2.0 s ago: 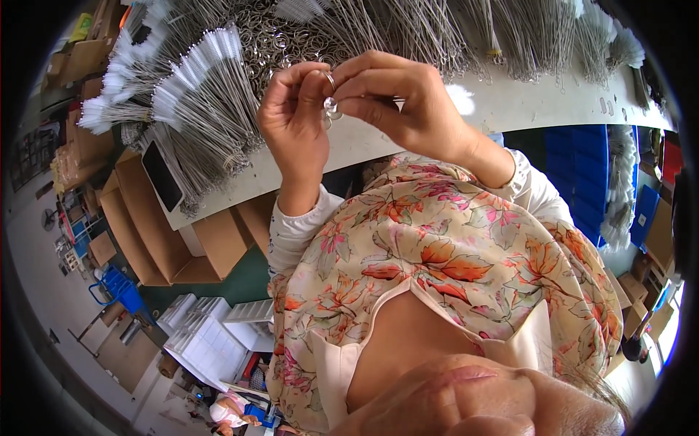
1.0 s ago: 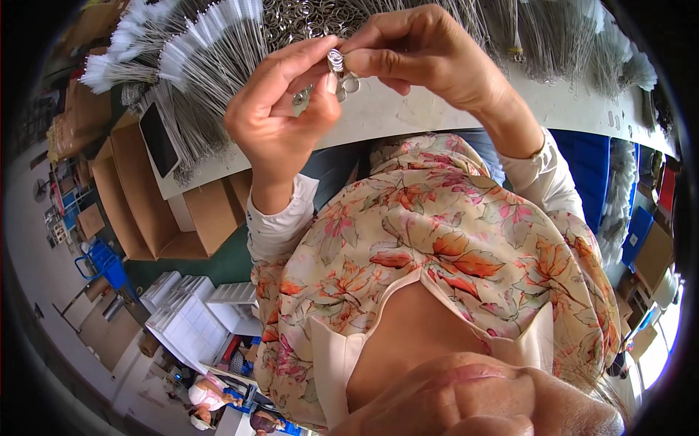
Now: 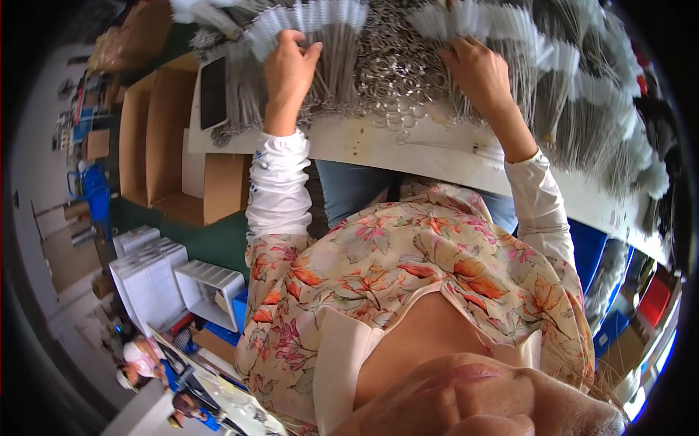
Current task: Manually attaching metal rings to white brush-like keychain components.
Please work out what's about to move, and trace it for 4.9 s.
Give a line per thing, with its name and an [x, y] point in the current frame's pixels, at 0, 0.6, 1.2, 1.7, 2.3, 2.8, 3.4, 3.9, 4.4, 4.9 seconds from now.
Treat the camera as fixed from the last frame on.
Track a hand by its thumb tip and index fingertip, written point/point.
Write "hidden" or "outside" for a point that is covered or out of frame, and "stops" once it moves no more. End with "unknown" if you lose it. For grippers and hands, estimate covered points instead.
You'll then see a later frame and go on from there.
bunch of white-bristled wire brushes: [459, 146] [459, 146] [459, 146] [459, 146] [459, 146] [459, 146] [459, 146] [459, 146] [459, 146] [444, 150]
bunch of white-bristled wire brushes: hidden [581, 96] [573, 108] [633, 121] [638, 159] [546, 48] [502, 124] [481, 167] [548, 209] [473, 158]
left hand: [318, 43]/[305, 44] [230, 61]/[225, 72] [243, 74]/[235, 76] [221, 92]/[223, 98] [233, 72]/[251, 68] [474, 80]/[487, 63] [474, 126]/[498, 113] [457, 160]/[459, 140] [390, 140]/[381, 135] [391, 128]/[401, 119]
right hand: [445, 52]/[455, 50] [608, 56]/[594, 54] [565, 108]/[567, 106] [645, 122]/[639, 115] [633, 149]/[635, 152] [568, 63]/[532, 34] [534, 63]/[520, 62] [464, 153]/[459, 158] [517, 184]/[515, 183] [426, 152]/[423, 146]

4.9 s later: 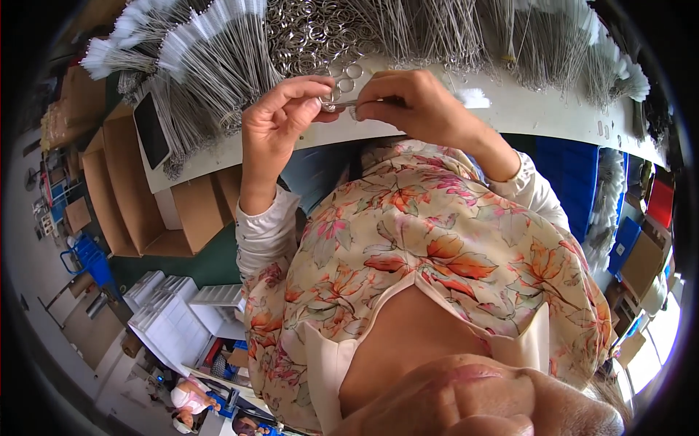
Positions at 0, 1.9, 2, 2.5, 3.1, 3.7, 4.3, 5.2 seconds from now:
bunch of white-bristled wire brushes: [388, 102] [358, 134] [329, 151] [246, 235] [301, 181] hidden hidden hidden
metal split ring: [327, 102] [337, 94] [311, 105] [237, 189] hidden hidden hidden hidden
bunch of white-bristled wire brushes: [421, 101] [359, 136] [329, 156] [245, 237] [301, 181] hidden hidden hidden
left hand: [317, 100]/[324, 86] [310, 89]/[324, 77] [274, 99]/[304, 86] [227, 189]/[235, 192] [330, 194]/[327, 186] outside outside unknown
right hand: [366, 111]/[361, 106] [356, 102]/[345, 95] [335, 118]/[321, 109] [319, 134]/[310, 132] [355, 139]/[349, 137] outside unknown

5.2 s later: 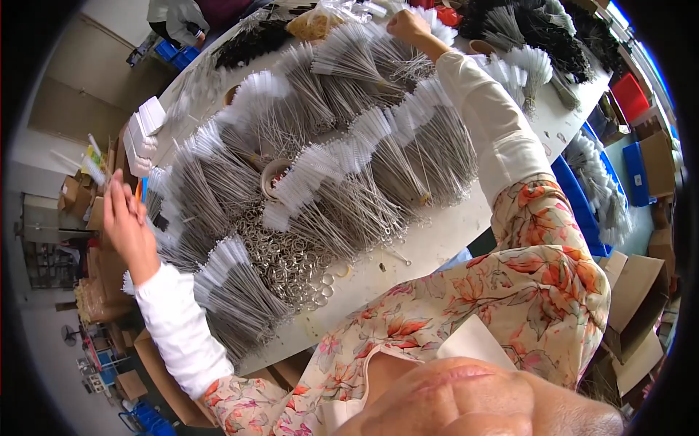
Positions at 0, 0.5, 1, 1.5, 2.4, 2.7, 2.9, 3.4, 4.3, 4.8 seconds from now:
bunch of white-bristled wire brushes: [100, 174] [183, 320] [239, 312] [267, 273] [273, 268] [271, 212] [286, 275] [363, 251] [402, 319] [450, 226]
left hand: [114, 183]/[120, 170] [191, 326]/[196, 305] [249, 318]/[265, 304] [266, 282]/[288, 287] [285, 283]/[304, 277] [283, 258]/[281, 245] [287, 266]/[279, 261] [330, 288]/[298, 276] [373, 338]/[363, 330] [326, 289]/[319, 288]
right hand: [389, 27]/[394, 23] [394, 9]/[398, 8] [290, 74]/[295, 67] [289, 67]/[289, 64] [265, 56]/[268, 55] [267, 234]/[257, 238] [294, 271]/[276, 260] [332, 236]/[325, 244] [371, 331]/[382, 334] [401, 257]/[400, 256]

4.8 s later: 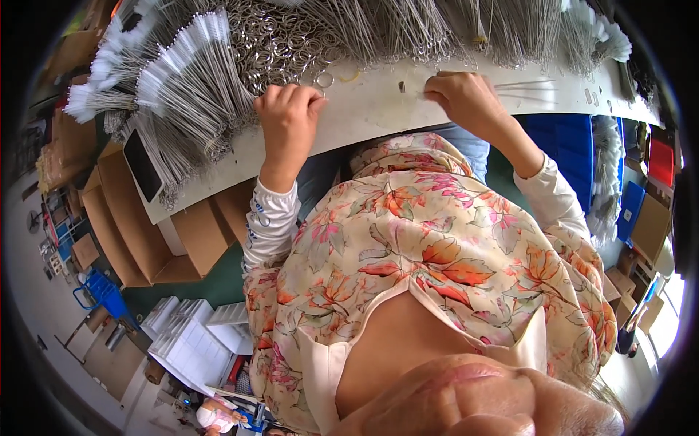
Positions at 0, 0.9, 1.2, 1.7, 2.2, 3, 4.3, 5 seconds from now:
bunch of white-bristled wire brushes: [497, 90] [402, 99] [431, 69] [317, 96] [314, 109] [392, 98] stops
metal split ring: [317, 97] [320, 107] [315, 112] [307, 94] [295, 103] [322, 139] stops
left hand: [323, 104]/[314, 101] [310, 105]/[307, 91] [310, 117]/[305, 92] [301, 109]/[284, 86] [286, 109]/[285, 80] [163, 129]/[164, 134] [182, 73]/[198, 69] [311, 58]/[350, 50]
right hand: [437, 93]/[435, 93] [339, 133]/[330, 123] [351, 128]/[336, 124] [316, 92]/[311, 98] [317, 113]/[315, 115] [390, 42]/[387, 36] outside outside

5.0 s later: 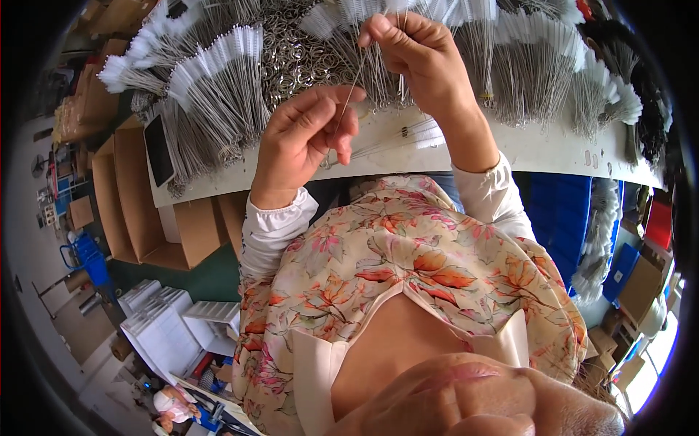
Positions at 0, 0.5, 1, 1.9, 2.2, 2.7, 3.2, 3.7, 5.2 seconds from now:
bunch of white-bristled wire brushes: [377, 38] [404, 20] [360, 44] [357, 88] [376, 76] [456, 14] [613, 106] [595, 84] [370, 144]
left hand: [325, 95]/[359, 92] [334, 99]/[347, 88] [327, 108]/[335, 95] [336, 106]/[343, 95] [337, 104]/[347, 80] [252, 80]/[258, 72] [213, 81]/[199, 85] [202, 88]/[198, 93] [385, 109]/[387, 94]
right hand: [376, 22]/[363, 45] [359, 33]/[359, 41] [337, 62]/[357, 62] [375, 84]/[345, 69] [369, 78]/[349, 66] [434, 24]/[417, 22] [605, 90]/[600, 87] [591, 74]/[593, 73] [409, 54]/[377, 61]

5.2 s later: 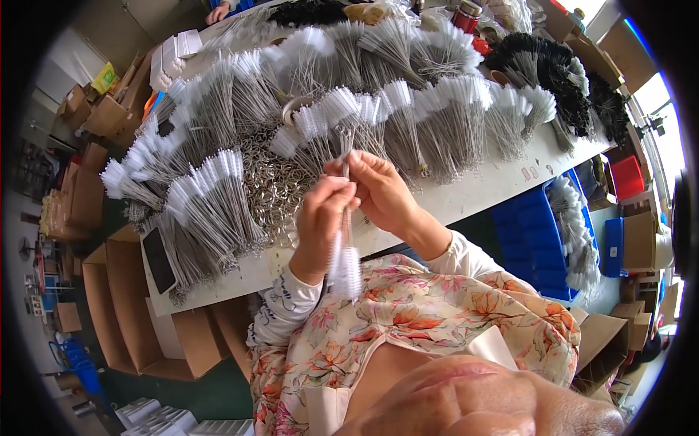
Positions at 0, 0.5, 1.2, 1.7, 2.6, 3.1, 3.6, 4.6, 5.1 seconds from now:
bunch of white-bristled wire brushes: [364, 225] [364, 225] [364, 225] [340, 236] [317, 227] [319, 223] [281, 229] [285, 301] [286, 316]
metal split ring: hidden hidden [308, 257] [296, 243] [291, 205] [294, 194] [263, 212] hidden hidden
bunch of white-bristled wire brushes: [346, 229] [359, 209] [470, 208] [361, 230] [316, 227] [320, 223] [281, 230] [284, 302] [285, 316]
left hand: [350, 201]/[350, 189] [372, 243]/[338, 156] [305, 257]/[296, 258] [290, 243]/[293, 232] [281, 208]/[285, 183] [281, 189]/[289, 190] [250, 201]/[261, 194] [238, 306]/[244, 305] [309, 321]/[304, 314]
right hand: [359, 156]/[338, 167] [349, 208]/[342, 209] [431, 201]/[430, 199] [323, 245]/[317, 241] [305, 212]/[300, 210] [307, 194]/[301, 197] [275, 211]/[271, 212] [229, 282]/[227, 276] [277, 263]/[279, 261]

